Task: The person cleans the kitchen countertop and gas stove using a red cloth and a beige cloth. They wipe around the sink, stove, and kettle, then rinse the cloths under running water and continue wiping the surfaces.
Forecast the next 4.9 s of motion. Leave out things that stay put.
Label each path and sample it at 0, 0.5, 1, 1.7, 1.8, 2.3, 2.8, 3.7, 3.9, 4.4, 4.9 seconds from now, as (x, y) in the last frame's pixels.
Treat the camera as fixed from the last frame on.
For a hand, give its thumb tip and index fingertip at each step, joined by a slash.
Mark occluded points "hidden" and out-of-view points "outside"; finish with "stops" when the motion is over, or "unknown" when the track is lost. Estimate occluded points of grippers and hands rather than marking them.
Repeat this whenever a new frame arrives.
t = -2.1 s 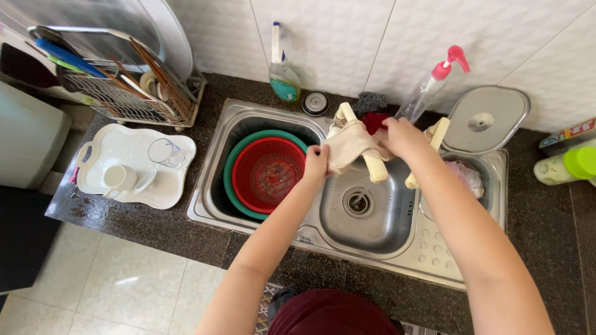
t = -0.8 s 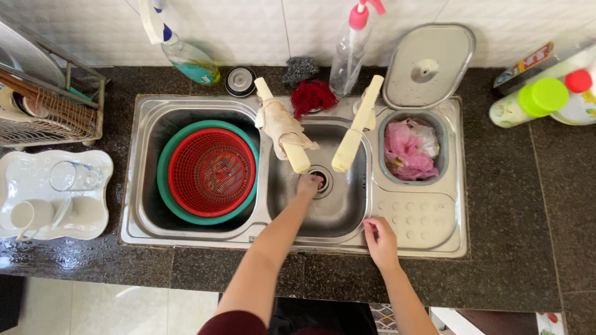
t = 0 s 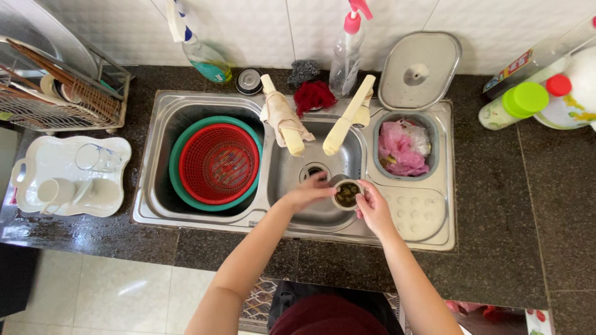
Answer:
metal sink strainer basket: (347, 195) (411, 144) (443, 116) (342, 164) (323, 167) (305, 175) stops
left hand: (335, 191)/(326, 173) (399, 165)/(395, 134) (417, 142)/(442, 137) (332, 171)/(315, 157) (315, 170)/(301, 165) (308, 179)/(306, 174) (307, 145)/(317, 145) (311, 151)/(310, 150) (316, 159)/(315, 149) (320, 145)/(318, 137) (319, 151)/(316, 142)
right hand: (356, 196)/(356, 182) (389, 212)/(390, 200) (391, 221)/(387, 214) (385, 224)/(383, 219) (385, 224)/(383, 219) (382, 221)/(382, 218) (309, 160)/(307, 153) (300, 138)/(299, 135) (302, 140)/(304, 134) (309, 145)/(304, 138) (314, 143)/(312, 140)

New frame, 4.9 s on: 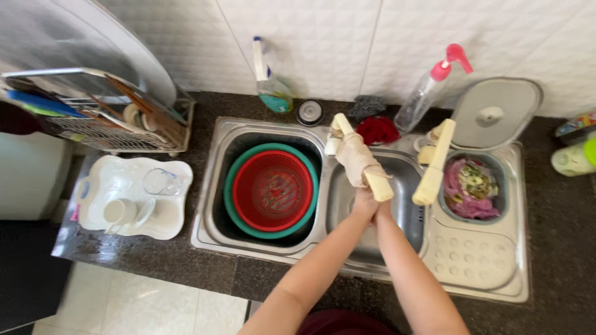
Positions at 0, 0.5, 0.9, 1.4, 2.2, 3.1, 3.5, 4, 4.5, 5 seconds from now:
beige cloth: (356, 158) (356, 158) (354, 157) (337, 138) (326, 219) outside outside outside outside outside
left hand: (379, 185)/(375, 176) (321, 157)/(343, 158) (339, 155)/(330, 148) (312, 148)/(326, 150) (320, 190)/(327, 195) outside outside outside outside outside
right hand: (375, 178)/(372, 174) (350, 193)/(357, 183) (340, 178)/(340, 170) (359, 131)/(349, 122) (344, 191)/(338, 200) outside outside outside outside outside

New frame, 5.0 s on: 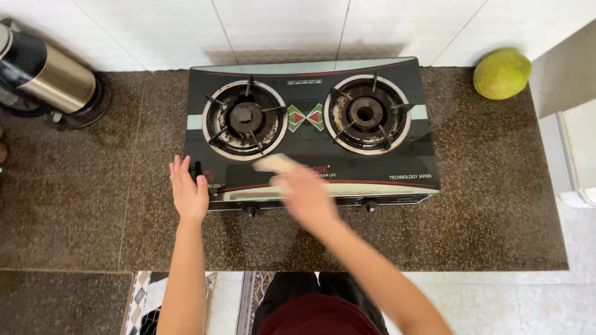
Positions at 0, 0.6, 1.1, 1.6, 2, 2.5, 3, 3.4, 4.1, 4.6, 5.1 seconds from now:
beige cloth: (277, 167) (294, 161) (148, 140) (238, 176) (287, 108) (279, 90) (364, 173) (411, 133) (407, 106) (354, 61) (298, 67)
left hand: (201, 174)/(187, 158) (144, 181)/(149, 163) (136, 194)/(134, 169) (197, 174)/(186, 159) (225, 167)/(212, 155) (232, 166)/(213, 151) (240, 168)/(231, 157) (285, 169)/(277, 159) (291, 169)/(274, 157) stops
right hand: (289, 190)/(289, 185) (296, 192)/(289, 180) (154, 160)/(143, 143) (258, 192)/(243, 180) (292, 116)/(289, 100) (283, 102)/(280, 88) (370, 188)/(363, 171) (412, 138)/(416, 124) (406, 94)/(409, 89) (351, 64)/(355, 55) (298, 73)/(297, 60)

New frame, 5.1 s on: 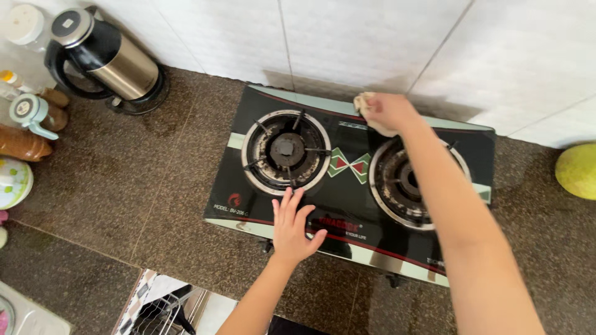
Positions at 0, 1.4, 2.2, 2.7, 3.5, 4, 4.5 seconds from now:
beige cloth: (371, 111) (204, 190) (442, 251) (398, 254) (504, 334) outside (516, 305)
left hand: (326, 229)/(312, 208) (167, 229)/(172, 220) (272, 230)/(273, 224) (311, 279)/(311, 270) outside/(368, 330) (512, 323)/(511, 311) (521, 301)/(501, 270)
right hand: (368, 117)/(372, 103) (203, 205)/(201, 195) (421, 250)/(420, 248) (399, 254)/(401, 253) (463, 328)/(490, 324) outside/(562, 323) outside/(513, 317)

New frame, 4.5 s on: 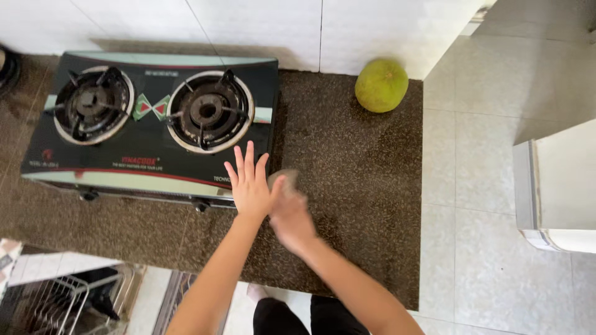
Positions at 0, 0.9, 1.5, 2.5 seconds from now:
beige cloth: (285, 181) (281, 118) (315, 130) (369, 193)
left hand: (283, 176)/(264, 154) (287, 168)/(271, 145) (286, 164)/(270, 144) (232, 197)/(223, 176)
right hand: (283, 210)/(282, 191) (291, 135)/(278, 126) (327, 149)/(314, 137) (355, 218)/(358, 196)

